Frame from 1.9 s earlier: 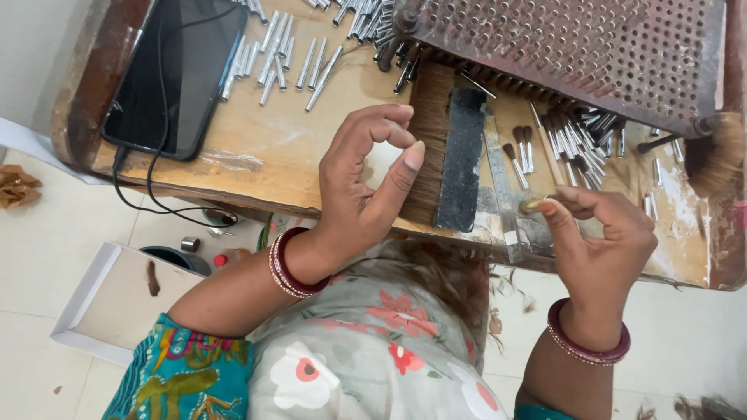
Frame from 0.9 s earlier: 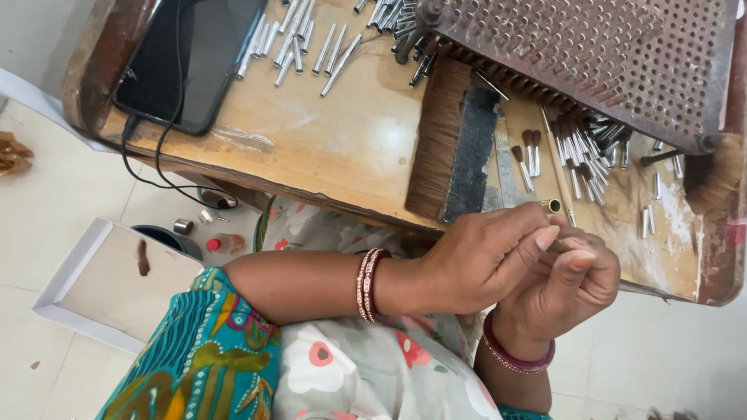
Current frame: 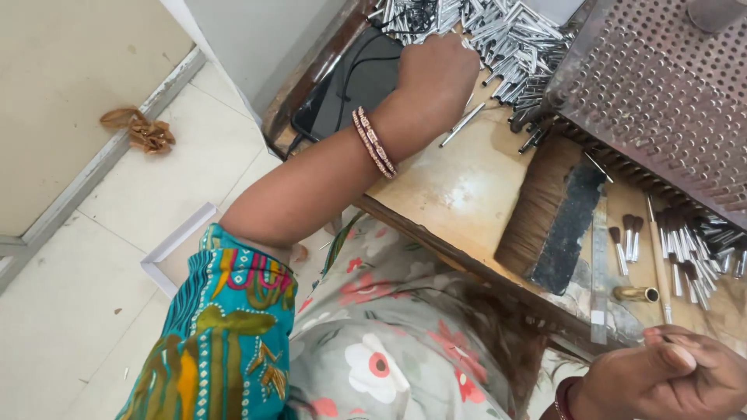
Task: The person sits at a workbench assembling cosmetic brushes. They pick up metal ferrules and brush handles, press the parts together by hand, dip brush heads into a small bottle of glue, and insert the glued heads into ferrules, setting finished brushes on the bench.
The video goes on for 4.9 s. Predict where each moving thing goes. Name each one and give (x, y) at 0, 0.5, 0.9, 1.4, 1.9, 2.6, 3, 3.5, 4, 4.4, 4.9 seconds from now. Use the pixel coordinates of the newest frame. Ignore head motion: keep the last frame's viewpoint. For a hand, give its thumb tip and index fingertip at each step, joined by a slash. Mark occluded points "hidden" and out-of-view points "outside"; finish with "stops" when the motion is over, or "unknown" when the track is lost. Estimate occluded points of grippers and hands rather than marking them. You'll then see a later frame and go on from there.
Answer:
wooden stick with metal tips: (659, 262) (659, 262) (659, 262) (659, 262) (659, 262) (659, 262) (659, 262) (682, 276) (589, 318) (616, 331) (646, 259)
tuft of brown bristles: (669, 338) (659, 331) (612, 316) (607, 318) (603, 324) (610, 327) (581, 312) hidden hidden hidden (580, 305)
silver metal ferrule: hidden hidden (564, 337) (588, 306) (584, 313) (585, 314) (573, 295) (554, 229) (554, 220) (554, 230) (581, 316)
left hand: (453, 83)/(459, 76) (486, 106)/(508, 86) (552, 341)/(557, 330) (559, 300)/(575, 286) (558, 308)/(574, 297) (566, 315)/(574, 303) (571, 303)/(580, 295) (551, 243)/(551, 241) (552, 233)/(547, 241) (556, 244)/(540, 254) (579, 326)/(569, 304)
right hand: (672, 362)/(685, 348) (672, 343)/(676, 339) (634, 330)/(625, 323) (628, 334)/(611, 321) (590, 321)/(611, 317) (570, 384)/(629, 309) (586, 331)/(593, 314) (684, 311)/(700, 319) (595, 351)/(610, 352) (620, 331)/(636, 334) (570, 336)/(583, 326)

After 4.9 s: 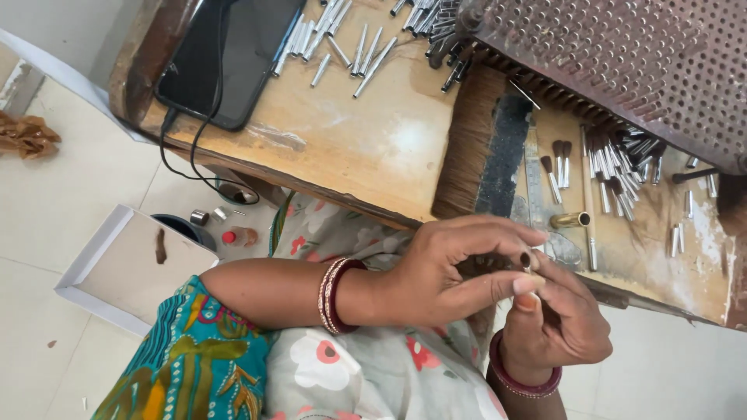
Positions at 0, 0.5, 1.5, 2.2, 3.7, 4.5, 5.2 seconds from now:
tuft of brown bristles: (526, 259) (513, 269) (562, 276) (541, 272) hidden hidden hidden
silver metal ferrule: (529, 270) (518, 285) (553, 292) (543, 291) hidden hidden hidden
tuft of brown bristles: hidden hidden hidden hidden (465, 204) (525, 256) (545, 271)
left hand: (524, 284)/(514, 262) (515, 252)/(512, 257) (524, 303)/(524, 272) (488, 310)/(473, 300) (454, 213)/(452, 195) (510, 253)/(499, 243) (533, 271)/(521, 268)
right hand: (522, 290)/(535, 276) (516, 302)/(531, 288) (543, 304)/(562, 299) (550, 297)/(551, 295) (471, 203)/(485, 208) (514, 255)/(535, 252) (526, 284)/(538, 261)

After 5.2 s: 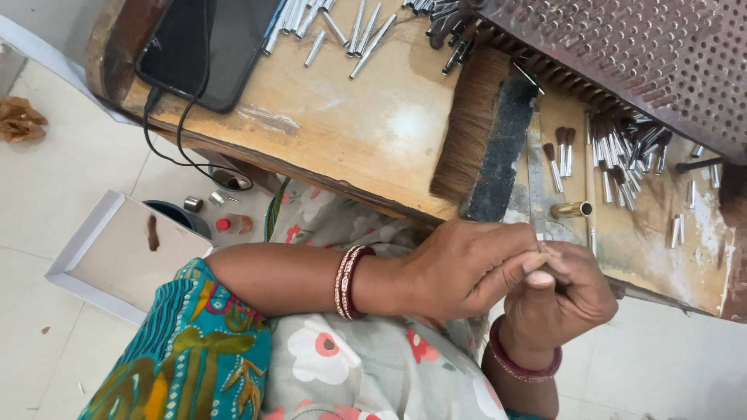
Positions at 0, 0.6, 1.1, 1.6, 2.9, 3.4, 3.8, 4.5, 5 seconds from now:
small brass shaping cup: (571, 210) hidden hidden (592, 217) (570, 206) (572, 211) stops
tuft of brown bristles: (549, 261) hidden hidden (599, 221) (597, 211) (614, 225) (590, 252) (577, 249) hidden
left hand: (537, 262)/(524, 258) (590, 217)/(636, 159) (576, 245)/(628, 165) (505, 179)/(490, 165) (463, 152)/(450, 138) (513, 197)/(504, 171) (571, 258)/(556, 248) (558, 246)/(541, 243) (342, 55)/(345, 41)
right hand: (529, 274)/(540, 250) (607, 213)/(604, 222) (557, 237)/(609, 204) (557, 207)/(581, 213) (577, 203)/(598, 200) (635, 234)/(618, 236) (617, 268)/(591, 265) (571, 256)/(575, 252) (630, 266)/(633, 255)

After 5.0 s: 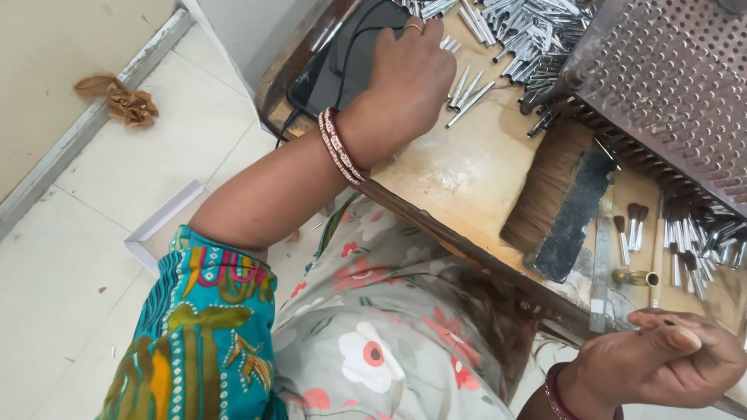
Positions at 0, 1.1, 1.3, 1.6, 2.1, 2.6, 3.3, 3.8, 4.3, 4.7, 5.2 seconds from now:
wooden stick with metal tips: (658, 251) (658, 251) (658, 251) (658, 251) (658, 251) (658, 251) (661, 326) (584, 309) (624, 251) stops
tuft of brown bristles: hidden (599, 311) (595, 311) (587, 318) (603, 315) (566, 305) hidden hidden (577, 255) (569, 275) (560, 299)
silver metal ferrule: hidden (588, 304) (584, 305) (575, 309) (573, 300) (557, 290) (558, 201) (559, 214) (577, 267) (582, 324) (558, 318)
left hand: (426, 89)/(431, 78) (561, 302)/(582, 290) (562, 305)/(575, 293) (549, 300)/(574, 295) (565, 309)/(576, 291) (557, 299)/(564, 274) (555, 218)/(562, 210) (559, 232)/(555, 235) (574, 286)/(555, 280) (581, 305)/(588, 288) (569, 279)/(562, 288)
right hand: (680, 336)/(682, 327) (615, 322)/(605, 312) (604, 318)/(605, 313) (579, 296)/(596, 301) (595, 362)/(660, 309) (572, 323)/(576, 320) (653, 359)/(666, 356) (589, 330)/(597, 335) (623, 315)/(640, 306) (580, 330)/(582, 314) (550, 334)/(564, 326)

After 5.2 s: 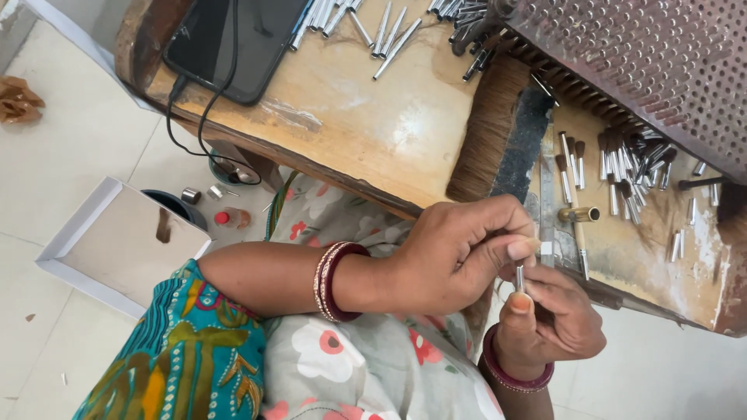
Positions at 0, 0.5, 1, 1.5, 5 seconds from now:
tuft of brown bristles: (519, 259) (534, 245) (544, 264) (545, 271) hidden
silver metal ferrule: (519, 279) (527, 261) (537, 279) (545, 289) hidden
left hand: (525, 241)/(519, 250) (528, 275)/(512, 275) (539, 292)/(515, 295) (480, 311)/(477, 296) unknown
right hand: (514, 295)/(528, 282) (524, 279)/(532, 267) (525, 307)/(543, 293) (548, 300)/(552, 298) (572, 215)/(611, 201)

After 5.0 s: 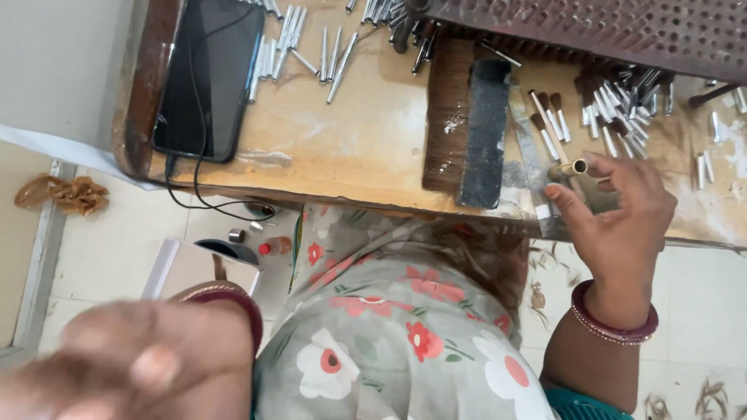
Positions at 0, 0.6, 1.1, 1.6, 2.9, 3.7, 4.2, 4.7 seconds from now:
small brass shaping cup: (567, 169) (567, 169) (567, 169) (567, 169) (622, 172) (598, 160) (590, 165) hidden
bunch of finished brush heads: (614, 117) (614, 117) (614, 135) (621, 89) stops
right hand: (553, 186)/(594, 162) (552, 216)/(593, 187) (607, 182)/(620, 135) (619, 182)/(632, 149) (610, 174)/(630, 165) (584, 168)/(621, 156) (513, 203)/(533, 196) (493, 191)/(512, 186)

